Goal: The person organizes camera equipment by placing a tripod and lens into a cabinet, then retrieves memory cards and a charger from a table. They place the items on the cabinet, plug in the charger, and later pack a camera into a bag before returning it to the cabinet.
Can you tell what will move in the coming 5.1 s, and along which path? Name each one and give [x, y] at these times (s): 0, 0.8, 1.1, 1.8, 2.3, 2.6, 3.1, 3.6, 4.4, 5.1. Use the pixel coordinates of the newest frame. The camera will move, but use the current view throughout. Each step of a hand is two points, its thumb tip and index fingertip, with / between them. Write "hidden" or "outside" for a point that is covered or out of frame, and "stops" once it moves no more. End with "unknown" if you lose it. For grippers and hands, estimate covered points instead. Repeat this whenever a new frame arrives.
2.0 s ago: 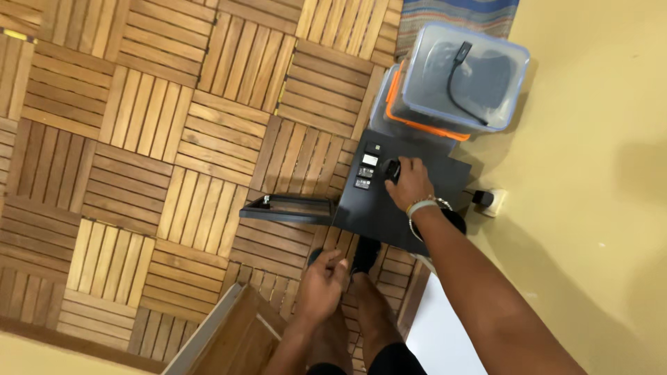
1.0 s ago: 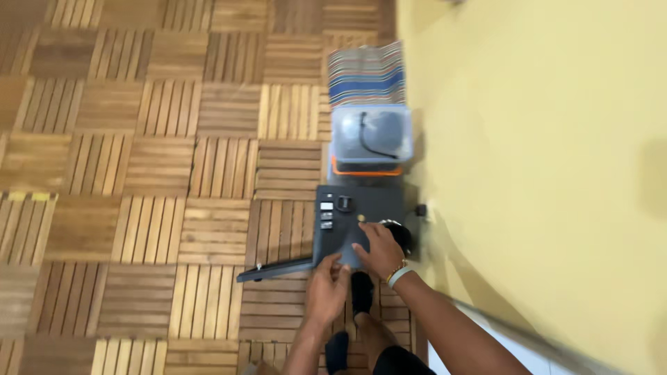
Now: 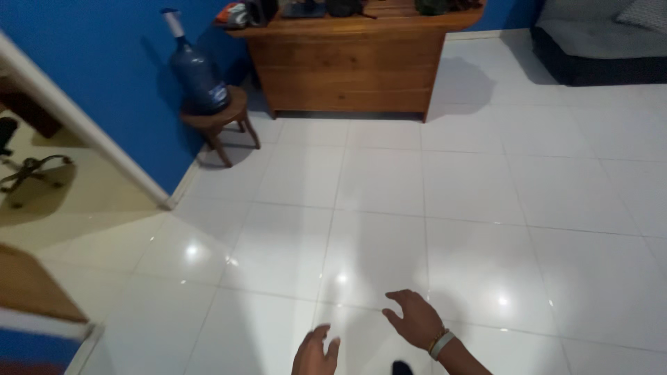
green canvas backpack: [438, 5] [438, 5] [438, 5] [438, 5] outside outside outside outside outside outside
left hand: [336, 338]/[327, 324] [428, 113]/[423, 111] [445, 62]/[441, 60] [453, 5]/[447, 6] outside/[437, 7] outside outside outside outside outside
right hand: [383, 312]/[387, 295] [458, 115]/[463, 111] [466, 67]/[471, 66] outside outside outside outside outside outside outside

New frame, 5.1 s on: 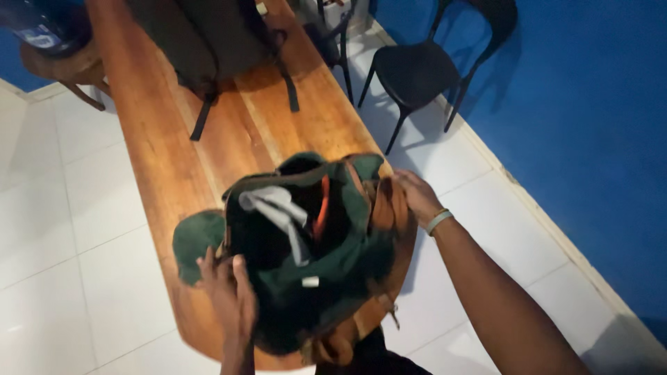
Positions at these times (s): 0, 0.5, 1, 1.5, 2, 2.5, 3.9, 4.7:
green canvas backpack: [302, 245] [305, 225] [271, 189] [261, 218] [253, 219] [239, 193] [237, 191] [225, 209]
black zip pouch: hidden hidden hidden [326, 155] [285, 114] [278, 87] [177, 63] [177, 63]
left hand: [240, 257]/[234, 246] [367, 200]/[345, 173] [315, 203]/[296, 183] [261, 214]/[253, 206] [259, 197]/[252, 190] [260, 197]/[250, 190] [216, 149]/[247, 167] [235, 150]/[233, 155]
right hand: [399, 179]/[393, 176] [385, 161]/[386, 160] [321, 190]/[308, 190] [340, 174]/[330, 154] [308, 102]/[295, 76] [306, 75]/[311, 78] [252, 131]/[253, 133] [245, 157]/[247, 155]

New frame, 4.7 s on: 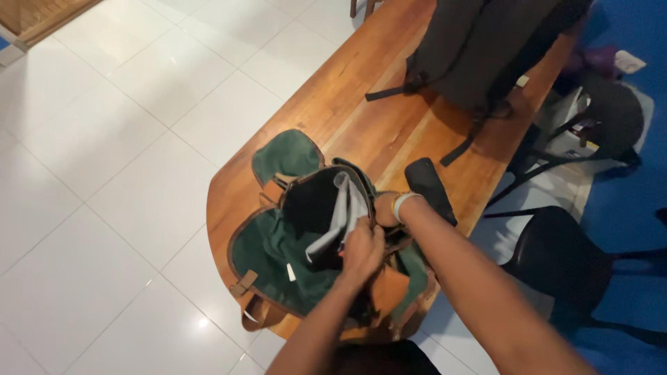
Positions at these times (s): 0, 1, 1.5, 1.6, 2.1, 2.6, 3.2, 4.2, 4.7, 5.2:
green canvas backpack: [323, 240] [319, 232] [334, 214] [337, 218] [341, 205] [347, 205] [350, 207] [321, 246] [336, 228] [337, 226]
blue card case: hidden hidden hidden hidden hidden hidden [394, 96] [424, 116] stops
blue mini tripod: hidden hidden hidden hidden hidden hidden hidden hidden [353, 179] [384, 165]
left hand: [378, 224]/[373, 219] [364, 204]/[360, 206] [360, 152]/[344, 162] [348, 148]/[342, 155] [353, 158]/[352, 163] [356, 160]/[356, 166] [360, 161]/[348, 169] [346, 178]/[337, 194] [333, 195]/[331, 202] [377, 184]/[384, 186]
right hand: [376, 219]/[380, 215] [361, 214]/[357, 207] [354, 204]/[344, 199] [374, 198]/[370, 197] [357, 157]/[355, 159] [367, 157]/[366, 155] [402, 95]/[401, 91] [393, 163]/[382, 154] [374, 177]/[365, 165] [381, 154]/[365, 168]

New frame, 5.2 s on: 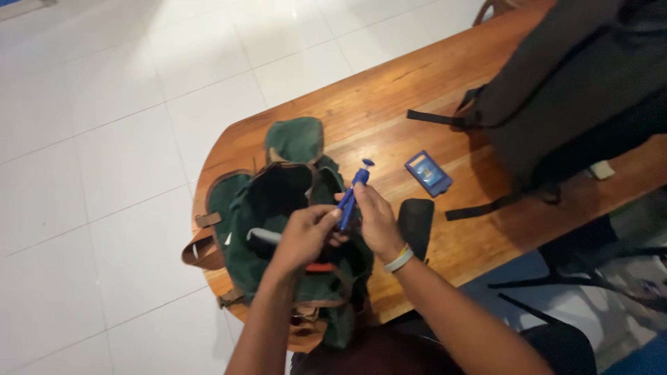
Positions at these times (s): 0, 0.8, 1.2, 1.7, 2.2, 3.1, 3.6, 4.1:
black zip pouch: [415, 226] [415, 226] [415, 226] [415, 226] [415, 226] [422, 227] [426, 230] [420, 255]
blue mini tripod: [353, 195] [388, 207] [396, 192] [417, 166] [428, 181] stops
left hand: [339, 209]/[349, 216] [383, 226]/[389, 239] [391, 217]/[388, 231] [350, 198]/[341, 191] [342, 193]/[345, 197] [327, 203]/[334, 199] [403, 212]/[362, 193] [379, 202]/[386, 202]
right hand: [361, 183]/[344, 189] [387, 198]/[371, 205] [386, 189]/[377, 200] [410, 171]/[417, 163] [356, 186]/[354, 187] [397, 218]/[424, 202] [387, 215]/[407, 194] [401, 239]/[394, 223]

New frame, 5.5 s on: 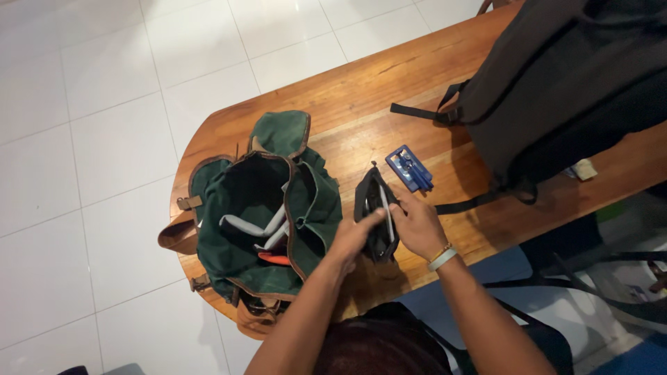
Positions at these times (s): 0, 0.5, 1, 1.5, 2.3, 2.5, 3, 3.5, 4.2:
black zip pouch: [376, 214] [373, 211] [373, 212] [377, 212] [371, 212] [372, 213] [370, 218] [361, 227] [355, 227]
black pocket gimbal camera: hidden hidden hidden hidden [388, 193] [398, 184] [417, 187] [410, 218] [394, 219]
left hand: [381, 212]/[384, 220] [358, 202]/[377, 205] [363, 207]/[372, 201] [376, 207]/[377, 199] [364, 189]/[370, 191] [366, 189]/[378, 190] [361, 200]/[360, 203] [366, 214]/[342, 211] [367, 239]/[339, 224]
right hand: [394, 204]/[392, 182] [398, 212]/[384, 201] [389, 200]/[384, 193] [378, 198]/[389, 196] [385, 205]/[391, 191] [392, 194]/[396, 185] [436, 164]/[417, 164] [394, 212]/[399, 208] [378, 217]/[383, 210]

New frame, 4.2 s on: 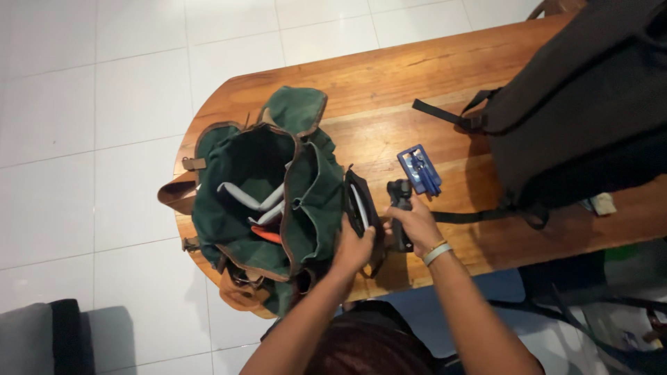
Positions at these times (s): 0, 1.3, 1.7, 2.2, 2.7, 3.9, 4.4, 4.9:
black pocket gimbal camera: [401, 214] [65, 97] outside outside outside outside outside outside
left hand: [370, 230]/[346, 211] [43, 121]/[73, 120] [64, 37]/[87, 44] outside outside outside outside outside
right hand: [386, 209]/[392, 203] [62, 90]/[72, 85] outside outside outside outside outside outside

